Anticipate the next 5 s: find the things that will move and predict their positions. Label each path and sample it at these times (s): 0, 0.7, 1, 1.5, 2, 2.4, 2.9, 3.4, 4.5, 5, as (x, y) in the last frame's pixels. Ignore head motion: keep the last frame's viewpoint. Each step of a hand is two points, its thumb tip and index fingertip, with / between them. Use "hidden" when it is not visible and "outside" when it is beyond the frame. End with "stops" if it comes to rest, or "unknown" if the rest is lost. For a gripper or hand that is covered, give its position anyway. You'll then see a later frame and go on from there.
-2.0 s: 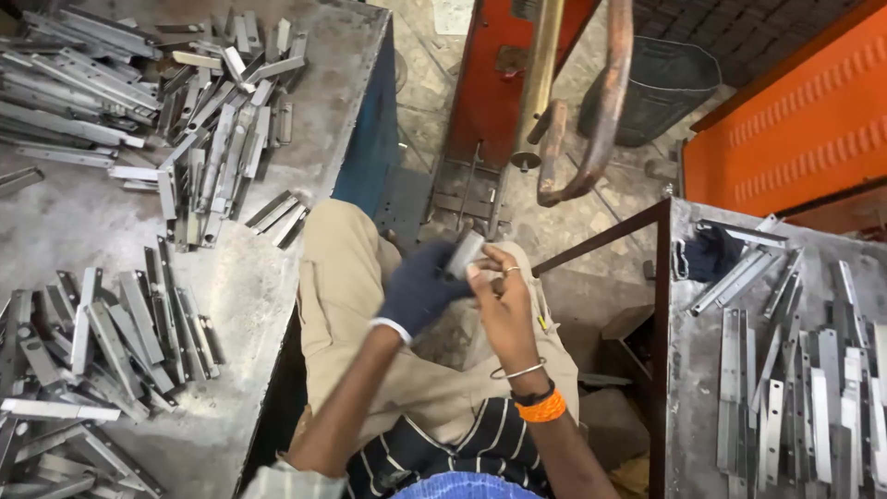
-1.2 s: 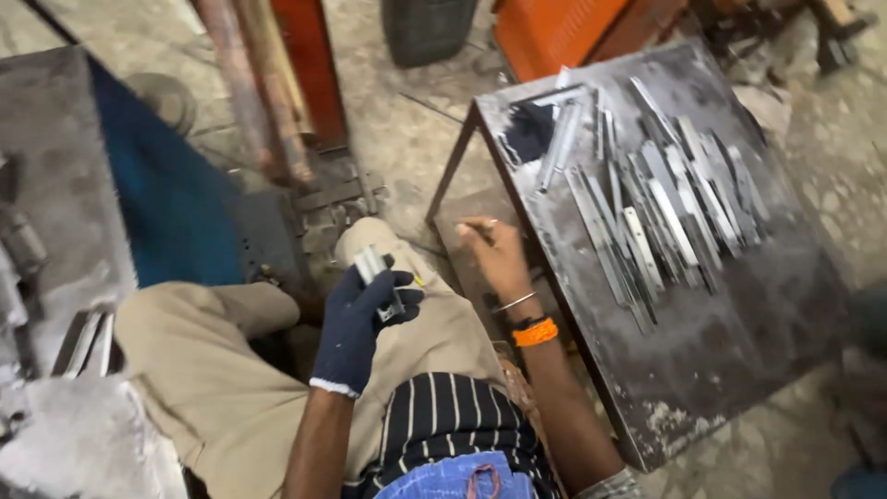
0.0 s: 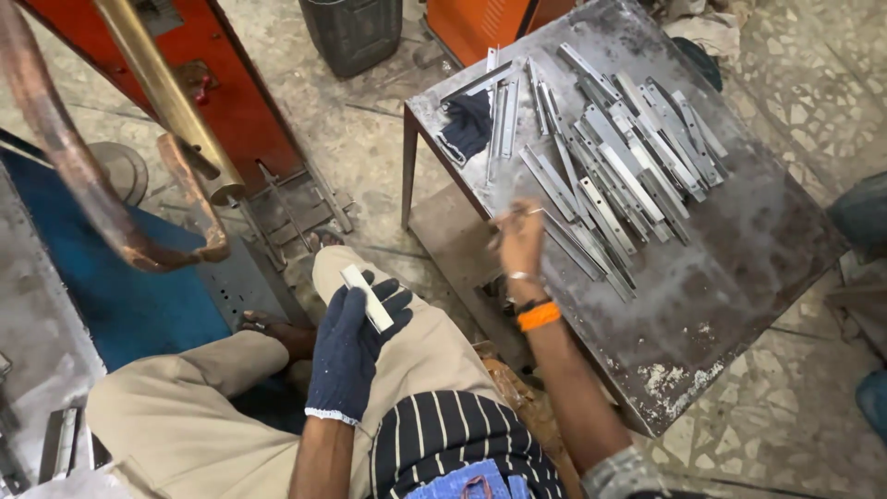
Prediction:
short metal channel piece: (367, 298) (268, 303) (251, 306) (253, 305) (258, 299) (259, 296) (265, 295) (267, 294) (278, 287) (277, 288)
long metal angle strip with holes: (516, 222) (230, 300) (211, 323) (206, 327) (211, 324) (212, 321) (220, 319) (222, 319) (237, 313) (235, 314)
left hand: (355, 293)/(374, 275) (247, 311)/(261, 297) (243, 309)/(262, 284) (244, 314)/(259, 289) (249, 311)/(282, 287) (249, 308)/(280, 298) (253, 308)/(281, 284) (255, 304)/(297, 290) (270, 301)/(302, 277) (262, 297)/(292, 272)
right hand: (504, 214)/(512, 203) (305, 300)/(294, 290) (297, 321)/(284, 310) (295, 334)/(282, 310) (299, 330)/(284, 305) (300, 328)/(288, 304) (305, 328)/(294, 304) (308, 325)/(293, 303) (317, 325)/(307, 301) (320, 327)/(302, 298)

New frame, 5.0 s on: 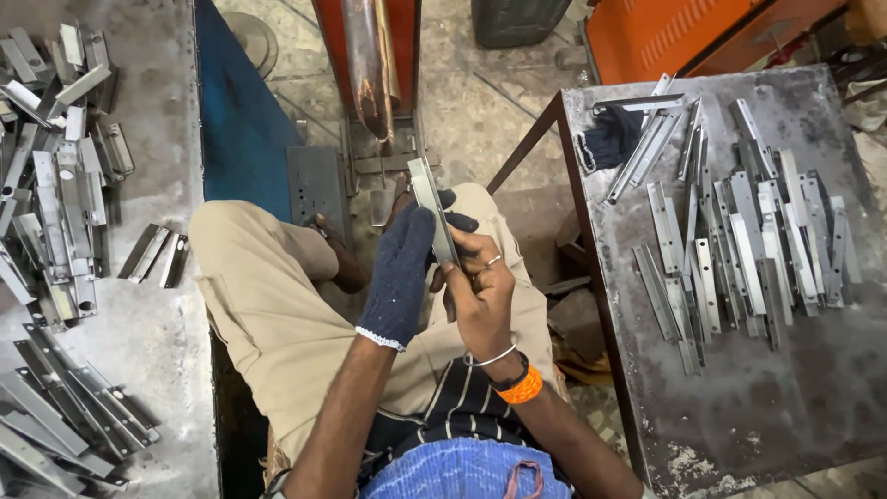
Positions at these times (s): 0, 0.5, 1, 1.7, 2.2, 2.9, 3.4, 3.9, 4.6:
short metal channel piece: (431, 212) (413, 197) (398, 198) (391, 172) (380, 130) (375, 167) (88, 346) hidden hidden
long metal angle strip with holes: (434, 213) (418, 199) (402, 198) (391, 164) (379, 123) (375, 162) (90, 349) hidden hidden
short metal channel piece: (173, 261) (173, 261) (173, 261) (173, 261) (173, 261) (173, 261) (173, 261) (173, 261) (294, 248)
left hand: (422, 213)/(447, 205) (409, 211)/(438, 197) (381, 190)/(412, 188) (367, 184)/(369, 168) (393, 199)/(364, 148) (347, 207)/(349, 181) (111, 346)/(107, 353) (118, 334)/(100, 324) (183, 217)/(180, 222)
right hand: (447, 264)/(445, 231) (436, 256)/(442, 228) (414, 240)/(414, 213) (411, 239)/(414, 171) (411, 206)/(402, 139) (393, 240)/(399, 188) (275, 332)/(275, 314) (263, 339)/(258, 322) (337, 278)/(332, 264)

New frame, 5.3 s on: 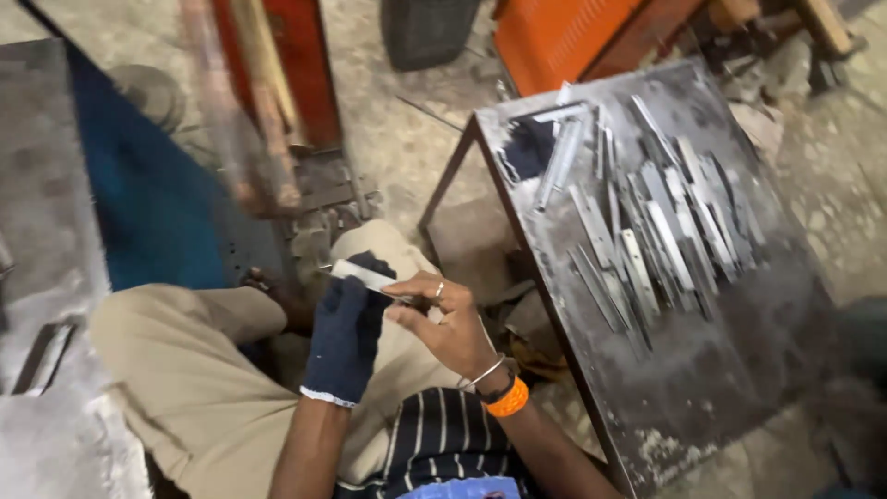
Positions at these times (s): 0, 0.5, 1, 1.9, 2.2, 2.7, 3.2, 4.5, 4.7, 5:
short metal channel piece: (364, 277) (390, 284) (384, 290) (350, 282) (351, 284) (329, 270) (340, 292) (341, 268) stops
long metal angle strip with holes: (603, 287) (590, 268) (606, 230) (357, 281) (365, 263) (318, 293) (313, 301) (309, 292) (315, 287) (316, 285)
left hand: (359, 280)/(368, 257) (377, 271)/(400, 258) (371, 277)/(392, 265) (316, 281)/(348, 257) (325, 286)/(353, 265) (313, 287)/(340, 268) (323, 285)/(347, 270) (312, 289)/(337, 257) (324, 289)/(343, 270) (328, 288)/(349, 279)
right hand: (391, 315)/(387, 295) (592, 276)/(608, 267) (600, 245)/(605, 246) (419, 285)/(403, 270) (396, 304)/(390, 269) (369, 332)/(352, 293) (370, 332)/(353, 293) (367, 322)/(360, 302) (371, 319)/(365, 298) (372, 315)/(372, 298)

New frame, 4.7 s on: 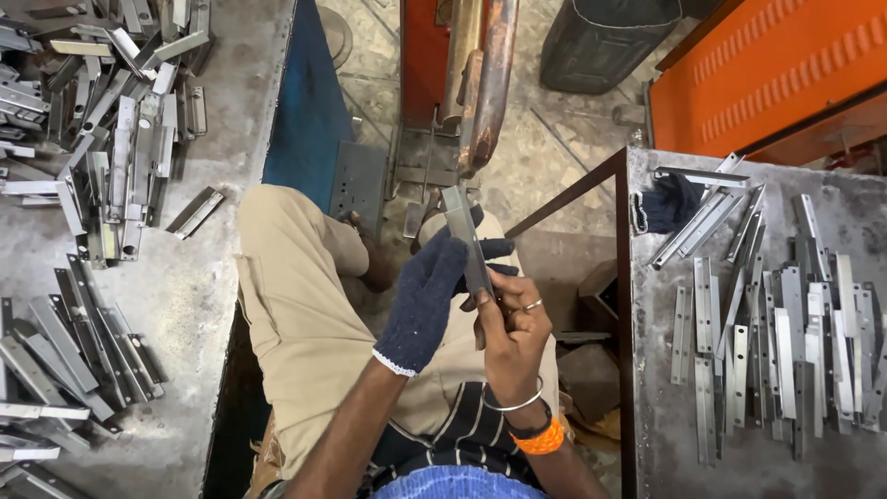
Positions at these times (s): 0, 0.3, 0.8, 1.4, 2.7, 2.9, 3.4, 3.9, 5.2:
short metal channel piece: (460, 238) (463, 237) (459, 238) (455, 237) (479, 215) (478, 192) (481, 159) (489, 202) (484, 207)
long metal angle strip with holes: (466, 243) (468, 241) (465, 242) (461, 242) (484, 217) (481, 178) (484, 145) (490, 193) (484, 199)
left hand: (455, 250)/(471, 241) (462, 250)/(475, 251) (458, 245)/(482, 241) (448, 234)/(475, 238) (472, 208)/(502, 212) (462, 223)/(463, 193) (496, 231)/(469, 173) (493, 290)/(472, 229) (463, 246)/(482, 241)
right hand: (481, 295)/(484, 274) (484, 292)/(489, 277) (482, 292)/(484, 274) (472, 299)/(477, 266) (485, 297)/(496, 243) (484, 249)/(500, 194) (482, 215)/(496, 160) (486, 271)/(505, 222) (478, 275)/(497, 239)

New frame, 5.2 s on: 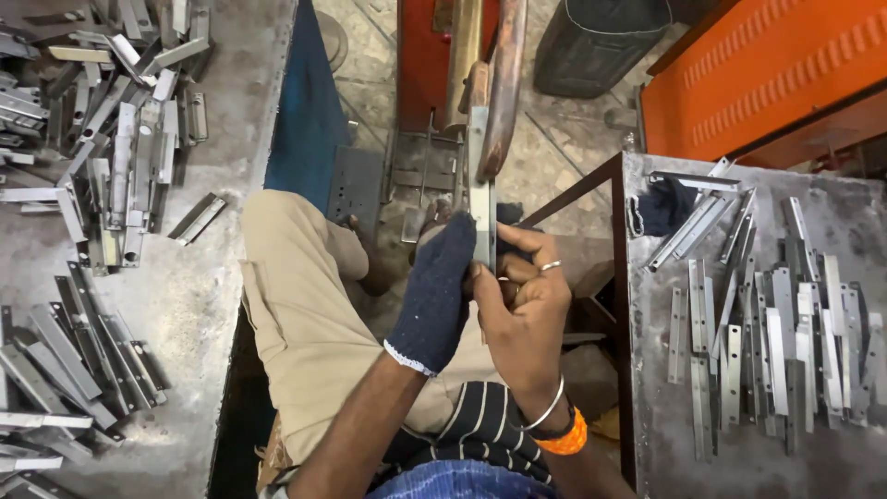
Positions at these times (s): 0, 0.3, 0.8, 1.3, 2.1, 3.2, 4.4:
short metal channel piece: (481, 201) (479, 210) (351, 239) (233, 291) (57, 368) stops
long metal angle strip with holes: (481, 191) (479, 199) (350, 234) (234, 287) (57, 368) stops
short metal channel piece: (201, 220) (201, 220) (201, 220) (201, 220) (200, 233) (385, 256) (454, 265)
long metal angle strip with holes: (676, 334) (676, 334) (676, 334) (676, 334) (676, 334) (676, 334) (667, 300)
left hand: (460, 239)/(479, 233) (460, 240)/(485, 249) (335, 244)/(361, 251) (82, 359)/(28, 359) (206, 246)/(191, 249) (361, 245)/(366, 244) (446, 238)/(476, 243)
right hand: (476, 265)/(495, 230) (475, 277)/(491, 242) (371, 288)/(373, 258) (284, 334)/(280, 313) (269, 336)/(266, 331) (416, 236)/(414, 251) (662, 321)/(672, 328)

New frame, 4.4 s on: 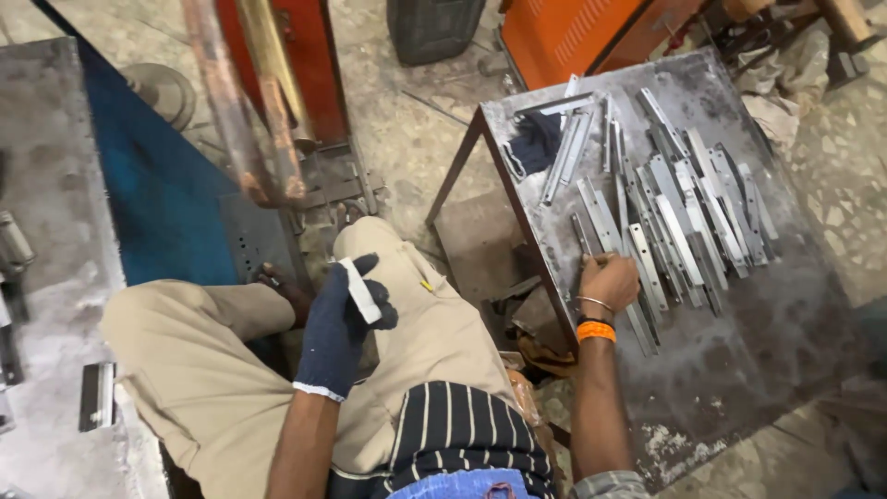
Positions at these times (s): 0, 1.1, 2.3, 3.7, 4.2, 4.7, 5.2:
short metal channel piece: (359, 290) (332, 285) (313, 268) (317, 273) (303, 281) (310, 274) (317, 269)
long metal angle strip with holes: (582, 240) (335, 270) (310, 283) (309, 282) (296, 294) (301, 286) (309, 280)
left hand: (336, 269)/(372, 260) (314, 280)/(337, 267) (322, 276)/(338, 253) (316, 280)/(339, 252) (305, 278)/(333, 261) (316, 277)/(340, 259) (327, 280)/(348, 261)
right hand: (588, 257)/(600, 260) (371, 291)/(366, 265) (367, 312)/(353, 271) (366, 304)/(355, 266) (358, 335)/(334, 272) (358, 311)/(343, 267) (364, 309)/(351, 266)

